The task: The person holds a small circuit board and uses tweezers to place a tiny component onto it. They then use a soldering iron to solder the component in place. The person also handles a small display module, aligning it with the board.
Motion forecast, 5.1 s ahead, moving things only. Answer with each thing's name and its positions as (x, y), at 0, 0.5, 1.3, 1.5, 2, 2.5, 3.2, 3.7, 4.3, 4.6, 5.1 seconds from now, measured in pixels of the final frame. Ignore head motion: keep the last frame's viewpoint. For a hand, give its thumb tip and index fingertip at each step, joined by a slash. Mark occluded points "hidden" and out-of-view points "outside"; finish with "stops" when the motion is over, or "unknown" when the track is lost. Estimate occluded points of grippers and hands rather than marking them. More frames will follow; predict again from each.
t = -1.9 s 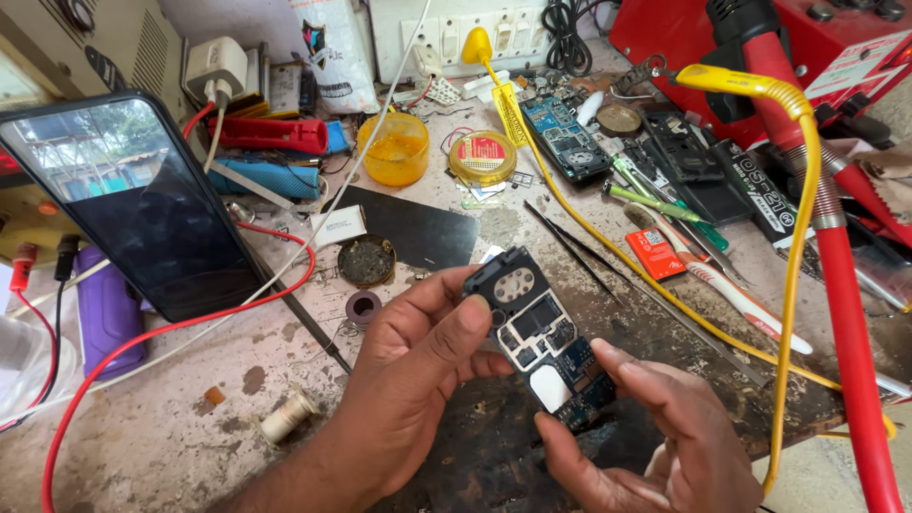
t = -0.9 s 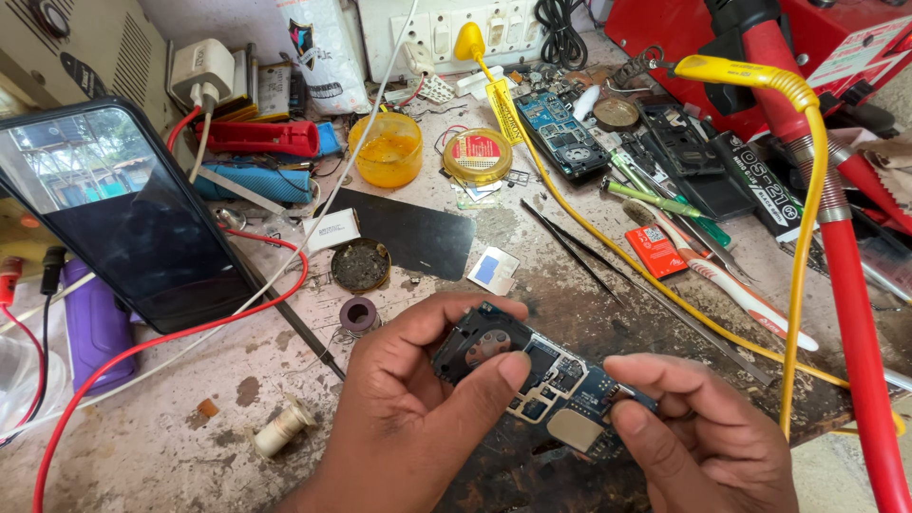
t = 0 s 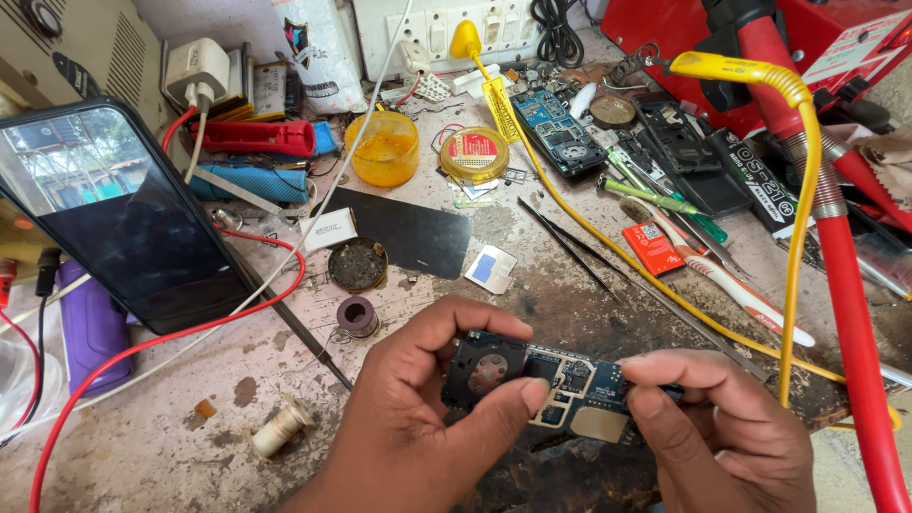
blue phone circuit board: (556, 388) (551, 366) (538, 333) (559, 368) (570, 369) (571, 364) (529, 330) (521, 334) (505, 342) (500, 329) (483, 319)
left hand: (537, 399)/(526, 343) (531, 378)/(514, 326) (514, 350)/(491, 304) (522, 386)/(510, 352) (506, 380)/(511, 380) (510, 380)/(522, 356) (515, 373)/(514, 323) (508, 359)/(503, 329) (492, 337)/(488, 337) (486, 327)/(482, 328) (470, 318)/(464, 316)
right hand: (645, 402)/(642, 369) (558, 415)/(605, 377) (585, 409)/(656, 331) (638, 392)/(695, 377) (627, 384)/(695, 353) (637, 374)/(695, 346) (544, 398)/(597, 315) (567, 396)/(584, 364) (570, 425)/(574, 398) (595, 448)/(560, 441) (557, 431)/(564, 398)

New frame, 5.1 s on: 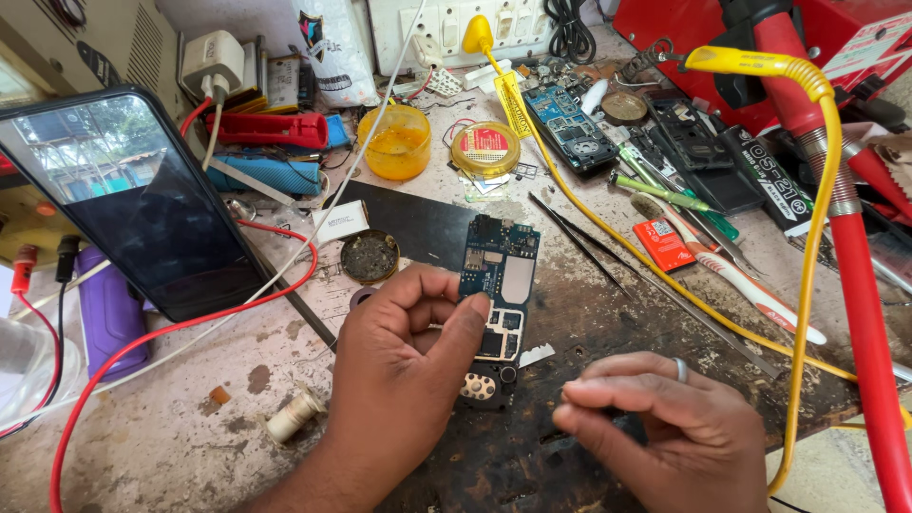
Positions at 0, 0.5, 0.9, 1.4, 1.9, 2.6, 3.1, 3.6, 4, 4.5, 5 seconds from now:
blue phone circuit board: (494, 311) (497, 312) (502, 316) (505, 317) (527, 320) (510, 306) (486, 294) (500, 313) (492, 308) (510, 313) (504, 297)
thin copper wire: hidden (568, 356) (571, 330) (578, 327) hidden hidden hidden hidden hidden hidden hidden
left hand: (482, 309)/(476, 307) (484, 313)/(481, 308) (486, 317)/(483, 310) (490, 318)/(486, 314) (512, 342)/(499, 327) (497, 323)/(482, 316) (471, 299)/(463, 290) (483, 317)/(480, 310) (479, 311)/(471, 300) (497, 319)/(491, 314) (489, 308)/(479, 298)
right hand: (567, 423)/(575, 390) (685, 401)/(652, 386) (716, 343)/(687, 331) (725, 329)/(707, 307) (535, 383)/(540, 321) (530, 394)/(541, 389) (590, 382)/(598, 367) (637, 357)/(644, 339) (709, 369)/(691, 350) (572, 387)/(566, 316) (559, 391)/(545, 373)

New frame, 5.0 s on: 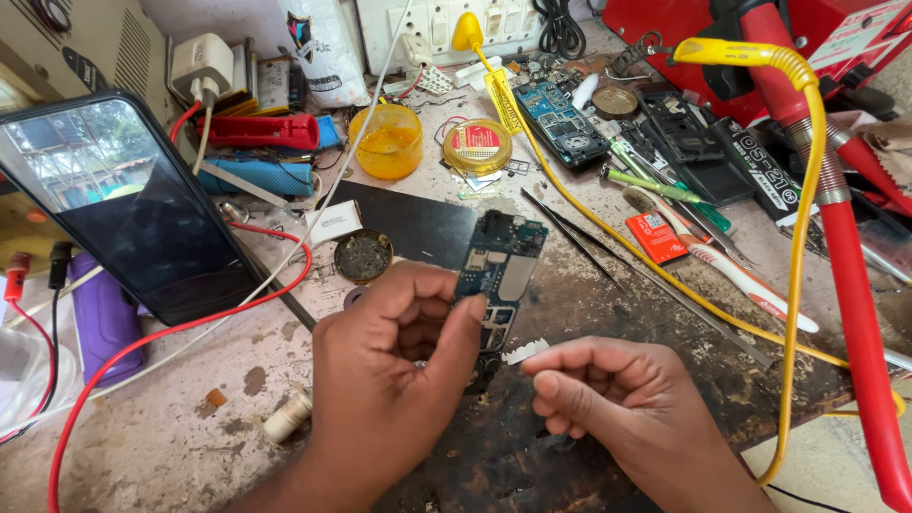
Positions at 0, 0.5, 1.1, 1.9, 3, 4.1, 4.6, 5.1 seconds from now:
blue phone circuit board: (492, 296) (463, 281) (449, 272) (472, 291) (507, 325) (547, 356) (540, 356) (538, 352)
left hand: (476, 307)/(467, 298) (448, 287)/(440, 279) (435, 276)/(430, 263) (456, 293)/(448, 282) (489, 322)/(485, 321) (513, 363)/(515, 331) (508, 369)/(513, 289) (509, 373)/(481, 217)
right hand: (551, 388)/(537, 371) (598, 459)/(589, 438) (646, 450)/(622, 408) (722, 384)/(699, 376) (618, 436)/(620, 414) (593, 366)/(596, 337) (574, 363)/(582, 330) (576, 372)/(567, 334)

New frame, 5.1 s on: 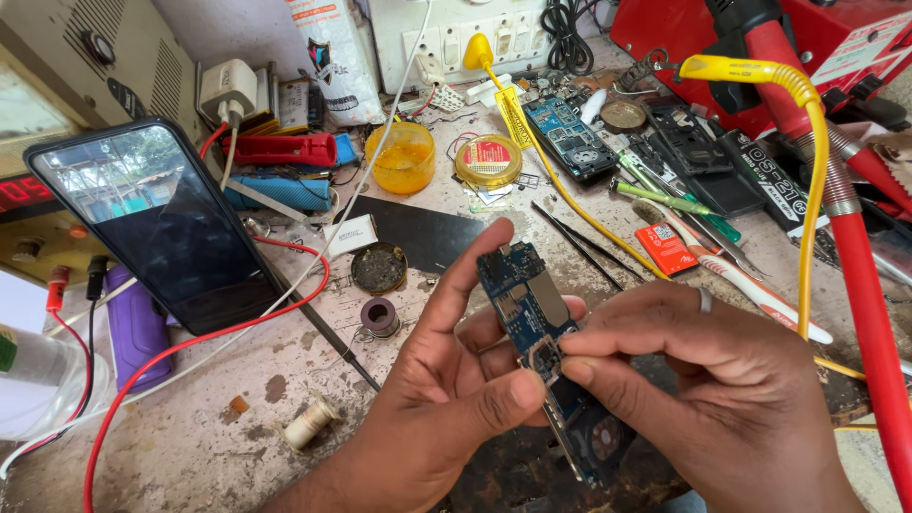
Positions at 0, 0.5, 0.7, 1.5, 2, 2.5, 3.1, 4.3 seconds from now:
blue phone circuit board: (553, 362) (550, 351) (548, 352) (556, 364) (557, 374) (560, 385) (563, 389) (569, 397)
left hand: (525, 382)/(496, 230) (545, 403)/(525, 244) (544, 396)/(521, 241) (549, 411)/(534, 250) (544, 405)/(529, 250) (533, 401)/(536, 254) (535, 405)/(540, 262) (544, 420)/(556, 271)
right hand: (590, 382)/(581, 344) (583, 399)/(584, 368) (582, 398)/(580, 367) (588, 386)/(591, 361) (584, 386)/(591, 363) (586, 401)/(592, 376) (586, 407)/(595, 384) (593, 392)/(598, 372)

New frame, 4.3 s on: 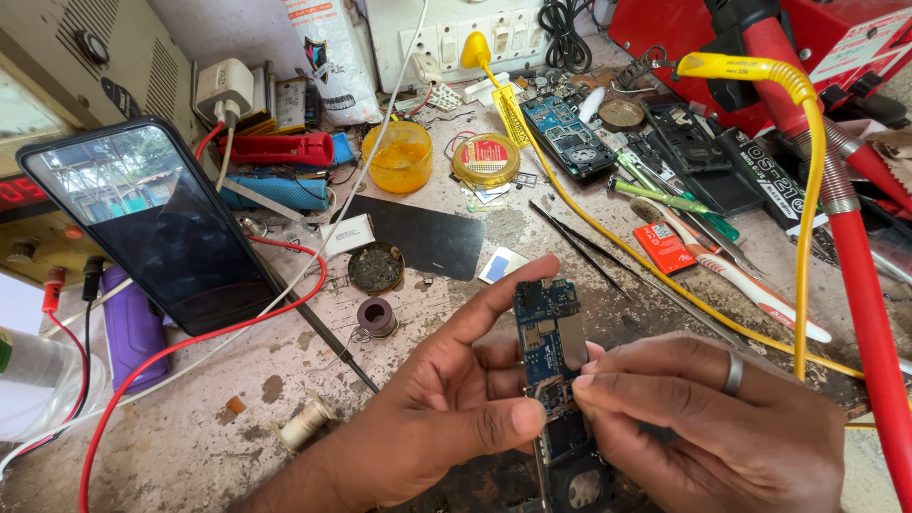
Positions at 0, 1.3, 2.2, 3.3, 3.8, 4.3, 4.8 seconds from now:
blue phone circuit board: (561, 393) (555, 369) (559, 382) (574, 407) stops
left hand: (535, 416)/(550, 268) (543, 407)/(538, 262) (553, 431)/(560, 280) (547, 436)/(566, 290) stops
right hand: (587, 389)/(591, 369) (682, 315)/(679, 271) (592, 382)/(596, 361) (675, 251)/(673, 249) (721, 208)/(713, 209) (748, 197)/(743, 199) (766, 196)/(757, 205)

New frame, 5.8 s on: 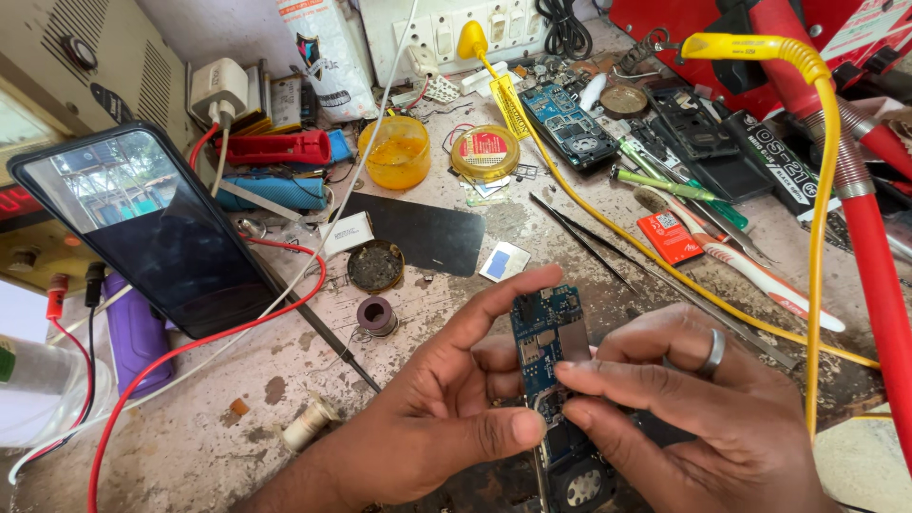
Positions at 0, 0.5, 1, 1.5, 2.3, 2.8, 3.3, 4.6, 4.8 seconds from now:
blue phone circuit board: (559, 396) (559, 394) (533, 378) (514, 366) (534, 370) (525, 319) (495, 299) (502, 316) (503, 318)
black tweezers: (581, 241) (581, 241) (581, 241) (581, 241) (737, 255) (691, 311) (635, 402) (637, 396) (643, 391)
left hand: (536, 434)/(552, 279) (536, 429)/(550, 272) (529, 360)/(545, 325) (520, 383)/(496, 283) (519, 388)/(514, 345) (469, 284)/(451, 251) (506, 339)/(466, 259) (505, 354)/(464, 265) (505, 355)/(461, 265)
right hand: (577, 419)/(574, 369) (588, 418)/(592, 373) (570, 397)/(577, 358) (626, 246)/(637, 212) (655, 264)/(651, 251) (596, 308)/(584, 293) (543, 355)/(554, 333) (569, 370)/(586, 358) (574, 366)/(589, 353)

